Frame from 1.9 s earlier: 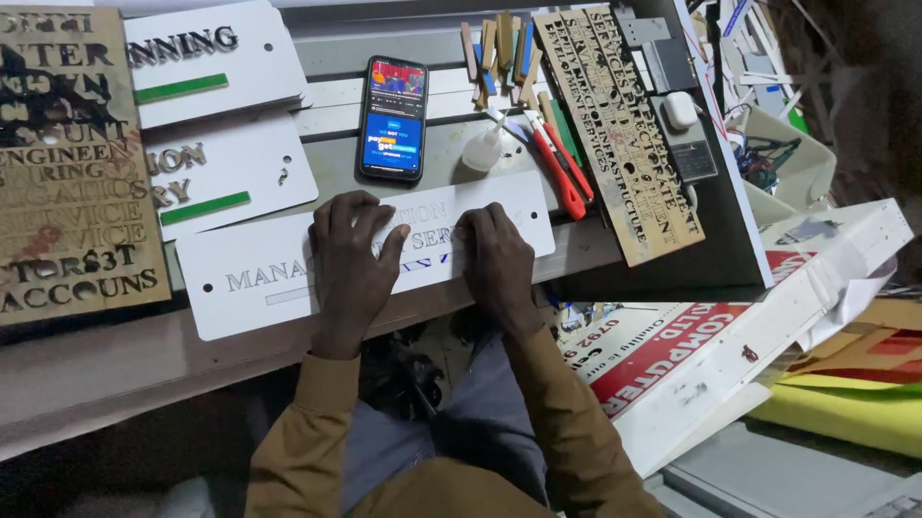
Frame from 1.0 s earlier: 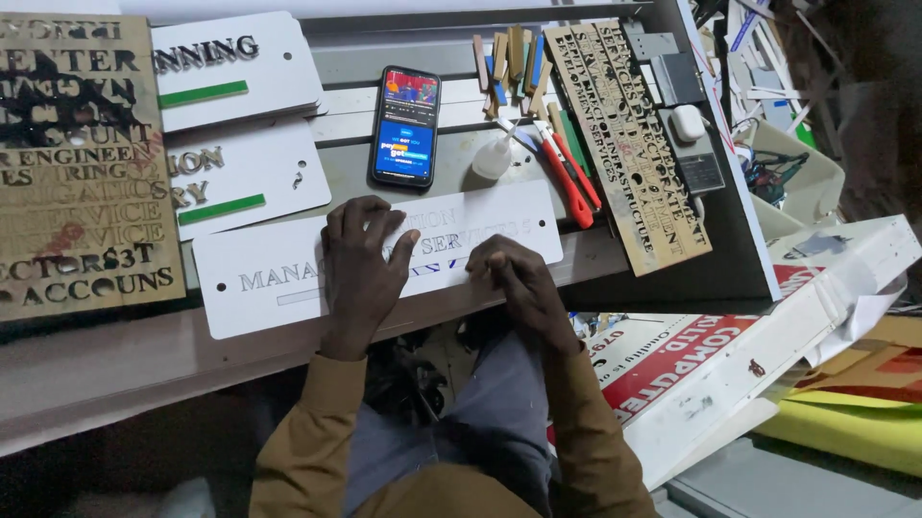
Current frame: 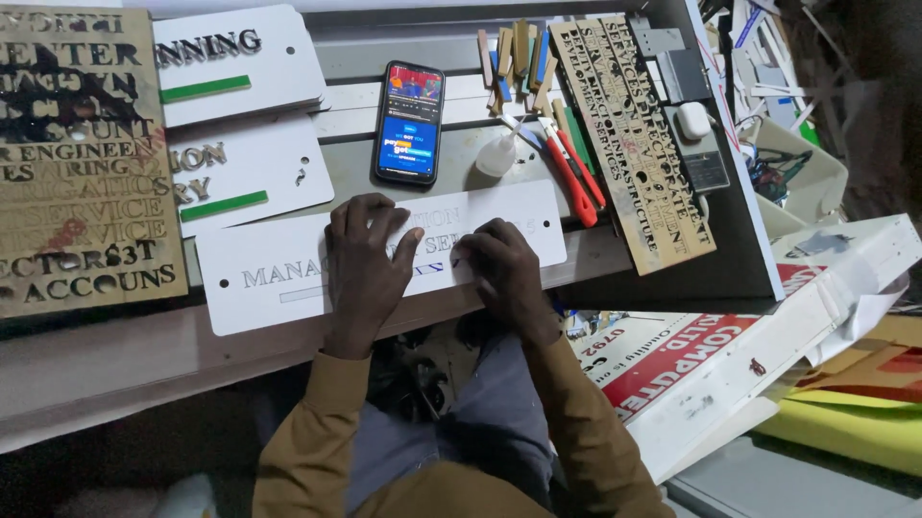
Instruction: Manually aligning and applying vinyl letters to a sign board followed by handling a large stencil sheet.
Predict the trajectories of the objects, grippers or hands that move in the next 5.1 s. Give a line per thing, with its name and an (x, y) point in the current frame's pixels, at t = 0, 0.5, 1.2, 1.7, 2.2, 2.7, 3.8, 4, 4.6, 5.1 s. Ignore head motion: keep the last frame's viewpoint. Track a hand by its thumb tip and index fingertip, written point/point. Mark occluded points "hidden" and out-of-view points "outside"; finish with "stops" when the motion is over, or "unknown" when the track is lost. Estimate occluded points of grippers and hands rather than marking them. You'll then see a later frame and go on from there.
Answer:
right hand: (473, 263)/(459, 249) (473, 250)/(459, 237) (463, 245)/(454, 236) (466, 244)/(456, 243) (467, 248)/(458, 246) (460, 245)/(455, 244) (450, 253)/(445, 245) (453, 253)/(449, 237) stops

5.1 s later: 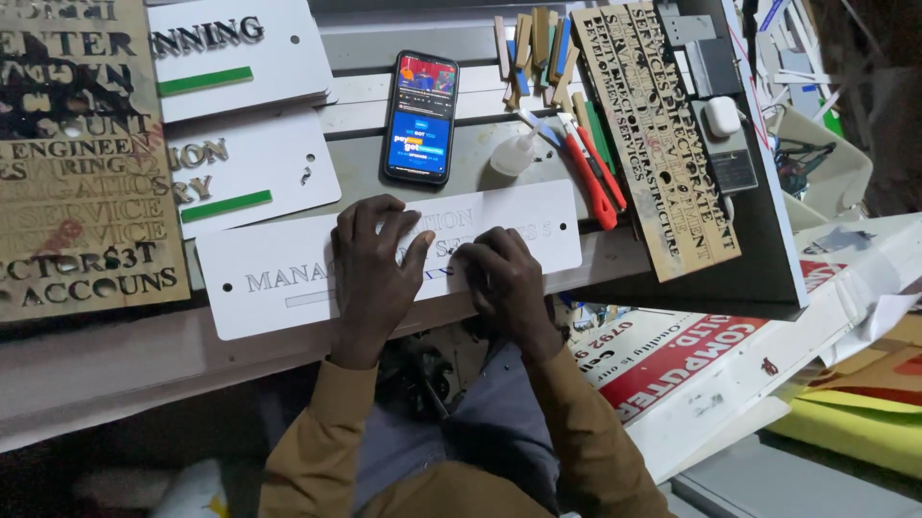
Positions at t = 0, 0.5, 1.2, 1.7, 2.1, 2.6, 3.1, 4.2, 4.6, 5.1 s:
left hand: (433, 234)/(418, 222) (431, 233)/(415, 222) (434, 235)/(417, 223) (433, 233)/(418, 222) (433, 234)/(418, 223) (432, 234)/(419, 222) (431, 233)/(415, 222) (432, 233)/(415, 222) (422, 228)/(417, 219) (409, 236)/(412, 231)
right hand: (466, 265)/(459, 254) (460, 252)/(454, 245) (471, 253)/(459, 245) (470, 253)/(459, 246) (473, 253)/(462, 251) (474, 254)/(462, 253) (477, 255)/(464, 247) (467, 301)/(472, 293) (440, 313)/(426, 277) (451, 258)/(443, 249)

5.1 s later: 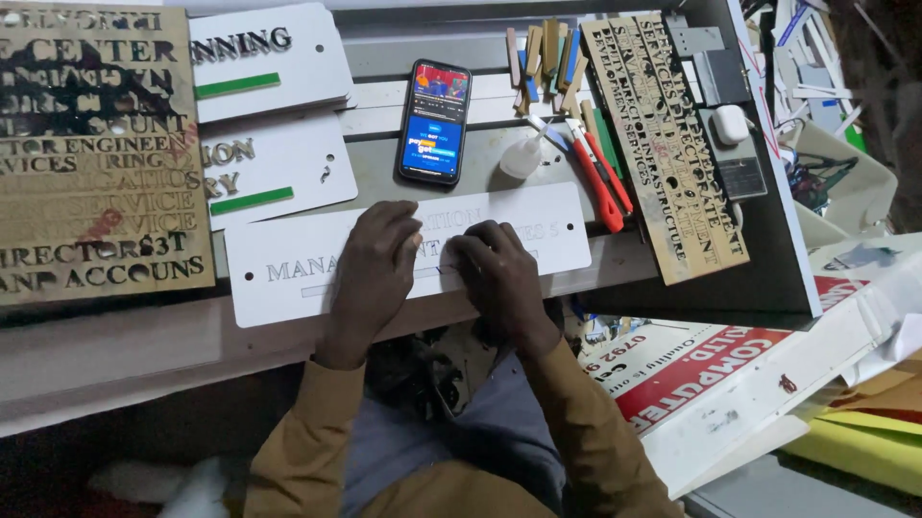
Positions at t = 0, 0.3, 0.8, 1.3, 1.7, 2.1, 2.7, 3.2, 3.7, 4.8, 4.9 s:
right hand: (459, 255)/(451, 245) (462, 252)/(449, 243) (465, 251)/(451, 240) (461, 259)/(450, 249) (460, 262)/(446, 250) (451, 252)/(447, 237) (473, 251)/(466, 257) (455, 303)/(446, 300) (454, 277)/(438, 266) (443, 259)/(431, 249) (442, 258)/(431, 245)

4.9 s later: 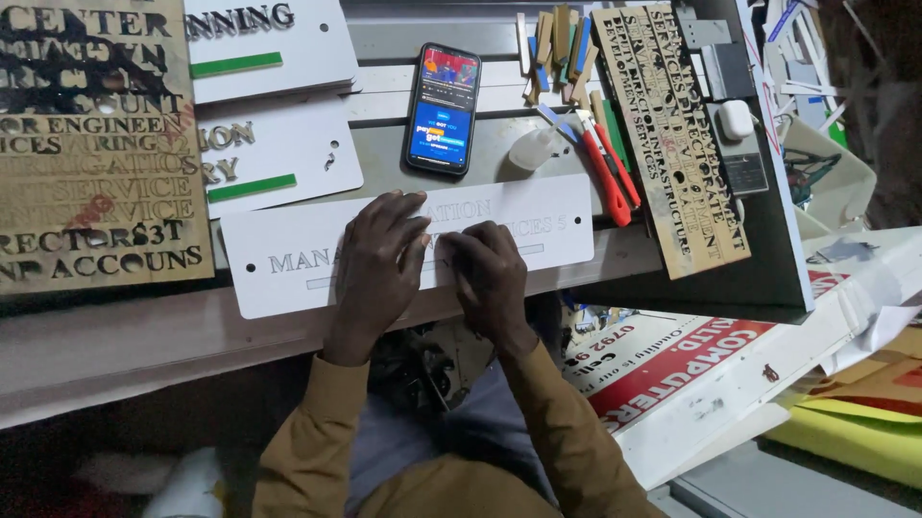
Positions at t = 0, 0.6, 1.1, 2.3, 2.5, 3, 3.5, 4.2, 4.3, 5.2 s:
left hand: (429, 235)/(429, 226) (430, 234)/(430, 225) (426, 236)/(429, 227) (402, 238)/(426, 221) (401, 239)/(426, 220) (405, 240)/(429, 225) (398, 237)/(426, 222) (394, 237)/(423, 215) stops
right hand: (453, 252)/(443, 238) (445, 253)/(442, 237) (454, 257)/(453, 258) (444, 258)/(434, 251) (437, 253)/(430, 238) (440, 241)/(436, 238) (437, 267)/(439, 267) (438, 269)/(423, 250) (431, 259)/(417, 241) (418, 268)/(411, 250)

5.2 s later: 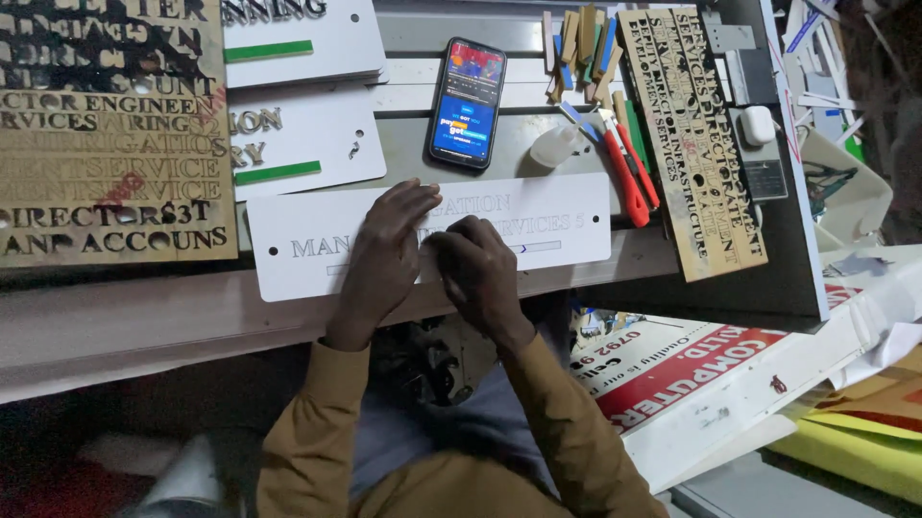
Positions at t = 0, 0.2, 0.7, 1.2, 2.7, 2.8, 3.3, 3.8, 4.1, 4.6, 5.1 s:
long white sign board with outlined lettering: (429, 237) (429, 237) (429, 237) (429, 237) (453, 229) stops
left hand: (411, 223)/(444, 199) (411, 222)/(443, 200) (409, 223)/(443, 201) (410, 221)/(443, 199) (436, 294)/(415, 203) (439, 292)/(417, 204) stops
right hand: (438, 258)/(432, 240) (431, 246)/(431, 229) (444, 242)/(444, 236) (455, 279)/(469, 278) (448, 229)/(438, 223) (449, 228)/(437, 227) (452, 236)/(442, 230) (445, 239)/(439, 229) (441, 230)/(432, 226) (437, 234)/(434, 239) (443, 267)/(436, 262)

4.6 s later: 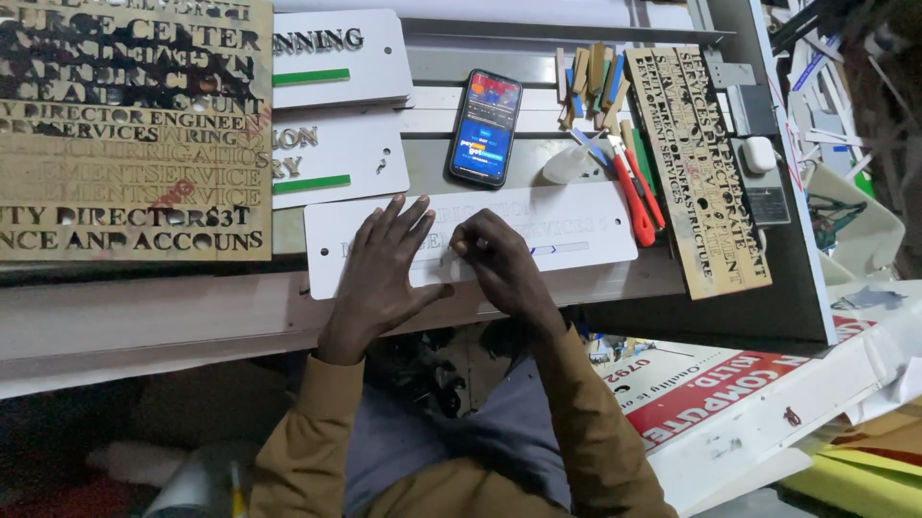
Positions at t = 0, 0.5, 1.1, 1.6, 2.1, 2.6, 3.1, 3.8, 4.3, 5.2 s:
left hand: (461, 296)/(434, 217) (461, 295)/(432, 215) (439, 288)/(430, 214) (429, 288)/(430, 213) (428, 288)/(431, 214) (457, 294)/(431, 216) (458, 296)/(431, 217) (447, 273)/(432, 211) stops
right hand: (455, 242)/(452, 246) (461, 272)/(454, 267) (447, 248)/(437, 232) (441, 261)/(432, 244) (443, 255)/(436, 238) (451, 239)/(450, 238) (477, 254)/(474, 261) (501, 284)/(521, 289) (506, 304)/(515, 315) (512, 296)/(503, 276)

